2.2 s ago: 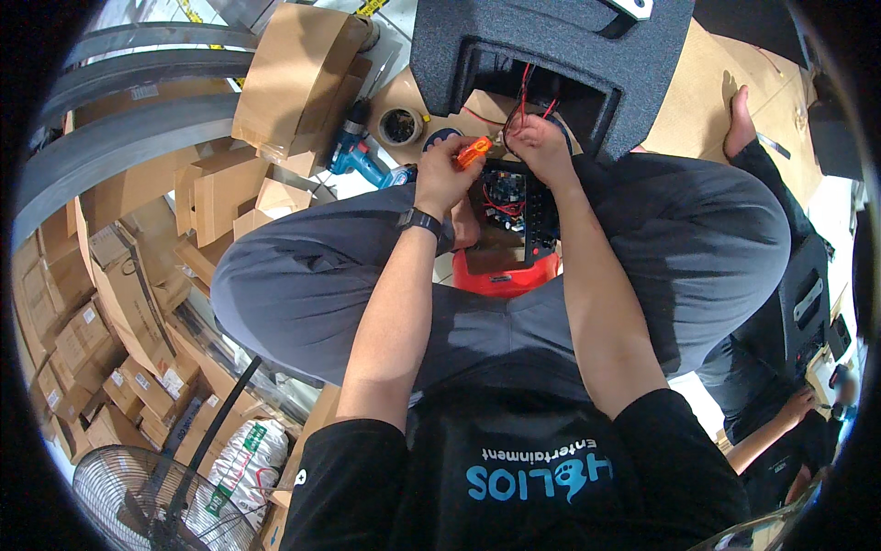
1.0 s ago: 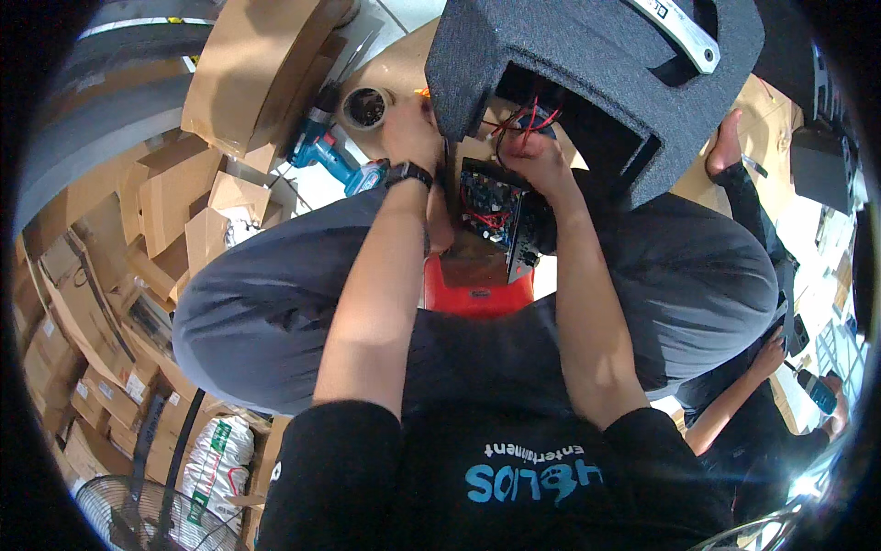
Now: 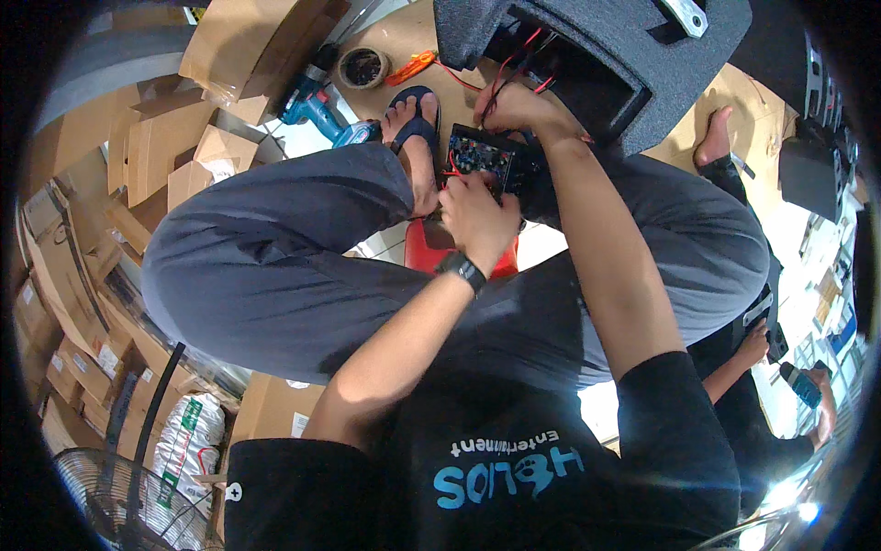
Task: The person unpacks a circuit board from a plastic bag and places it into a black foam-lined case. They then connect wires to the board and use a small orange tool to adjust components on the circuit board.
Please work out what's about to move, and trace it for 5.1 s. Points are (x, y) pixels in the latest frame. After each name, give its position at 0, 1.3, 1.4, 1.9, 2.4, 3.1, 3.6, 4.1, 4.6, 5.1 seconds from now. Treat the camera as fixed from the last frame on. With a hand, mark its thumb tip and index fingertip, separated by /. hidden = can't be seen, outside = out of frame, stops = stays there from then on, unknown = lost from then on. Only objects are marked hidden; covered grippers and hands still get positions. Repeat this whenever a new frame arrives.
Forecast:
red and black speaker wires: (507, 72) (504, 101) (506, 101) (503, 108) (504, 104) (503, 105) (512, 101) (500, 94) stops
left hand: (503, 200)/(485, 184) (449, 122)/(445, 112) (449, 126)/(445, 114) (460, 138)/(453, 121) (464, 138)/(459, 122) (510, 231)/(498, 234) (398, 118)/(400, 119) (433, 142)/(430, 135) (448, 134)/(431, 115) (447, 129)/(431, 118)
right hand: (485, 127)/(477, 118) (473, 141)/(483, 126) (473, 139)/(482, 122) (470, 134)/(485, 109) (468, 135)/(479, 108) (475, 141)/(477, 131) (457, 135)/(468, 138) (441, 111)/(453, 123) (442, 106)/(453, 114) (450, 107)/(443, 103)

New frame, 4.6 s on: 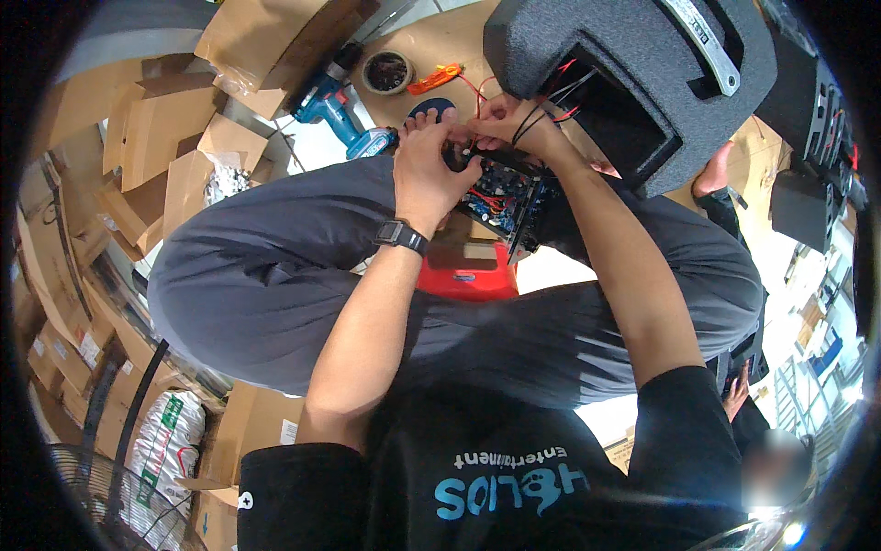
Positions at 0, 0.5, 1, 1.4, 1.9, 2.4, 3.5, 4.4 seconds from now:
circuit board on black amplifier panel: (505, 200) (505, 200) (505, 200) (505, 200) (507, 198) (507, 201) (511, 202) (504, 236)
red and black speaker wires: (524, 120) (528, 119) (523, 117) (521, 113) (511, 110) (514, 115) (506, 107) (516, 114)
left hand: (473, 153)/(458, 132) (471, 147)/(454, 134) (478, 154)/(455, 141) (495, 166)/(478, 138) (496, 162)/(492, 158) (493, 166)/(491, 159) (484, 157)/(484, 151) (481, 192)/(482, 180)
right hand: (465, 122)/(474, 131) (478, 125)/(468, 120) (470, 145)/(467, 131) (496, 135)/(494, 123) (519, 205)/(560, 189) (521, 202)/(535, 201) (530, 193)/(555, 161) (566, 171)/(545, 176)

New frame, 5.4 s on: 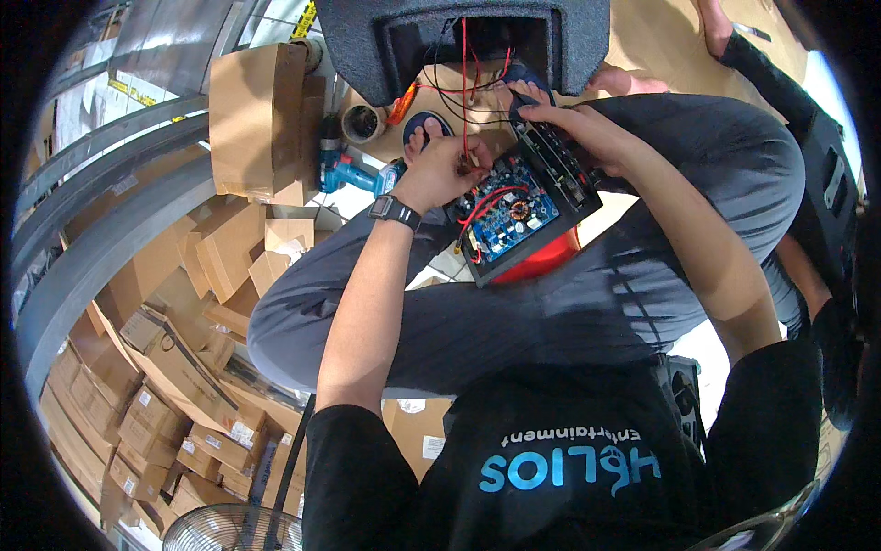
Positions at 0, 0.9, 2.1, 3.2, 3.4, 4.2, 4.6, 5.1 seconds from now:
orange utility knife: (403, 102) (403, 102) (403, 102) (403, 102) (403, 102) (403, 102) (402, 117) (401, 140)
circuit board on black amplifier panel: (520, 205) (526, 212) (523, 207) (513, 164) (515, 165) (520, 179) (523, 186) (523, 186)
left hand: (479, 178)/(480, 165) (493, 187)/(488, 174) (491, 177)/(490, 175) (472, 112)/(461, 107) (472, 113)/(462, 109) (434, 147)/(429, 152) (409, 108)/(396, 104) (389, 123)/(375, 115)
right hand: (527, 115)/(530, 131) (519, 114)/(531, 140) (513, 121)/(525, 122) (495, 177)/(540, 128) (504, 177)/(546, 131) (443, 141)/(429, 131) (448, 148)/(435, 141) (440, 145)/(430, 127)

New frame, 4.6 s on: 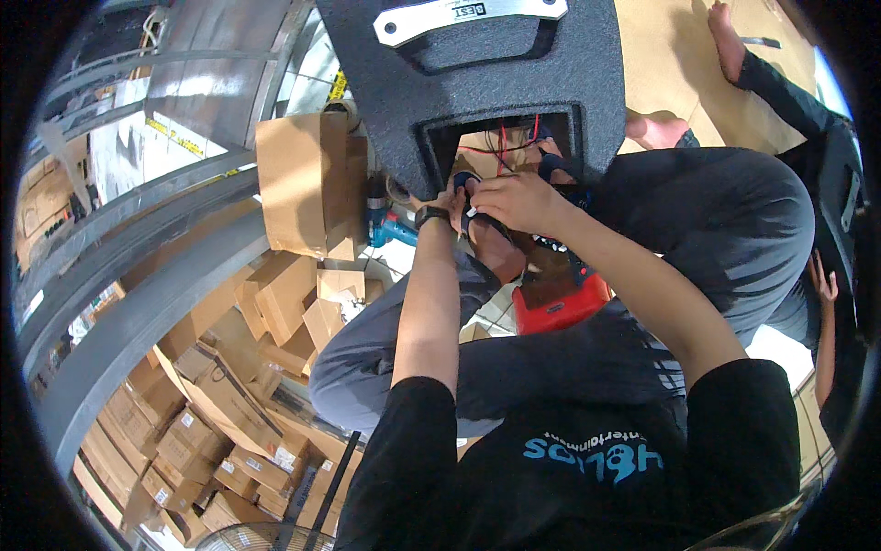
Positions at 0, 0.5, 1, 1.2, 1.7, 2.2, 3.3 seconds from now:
orange utility knife: (445, 195) (447, 218) (448, 242) (465, 236) (458, 217) (460, 214) (466, 214)
red and black speaker wires: (498, 154) (498, 151) (501, 138) (501, 136) (501, 150) stops
left hand: (449, 165)/(436, 161) (430, 183)/(417, 174) (441, 235)/(441, 223) (449, 236)/(459, 231) (457, 222)/(454, 207) (457, 223)/(455, 209) (464, 219)/(459, 204)
right hand: (487, 213)/(475, 206) (480, 211)/(470, 194) (473, 186)/(467, 179) (474, 184)/(466, 173) (480, 195)/(475, 185) stops

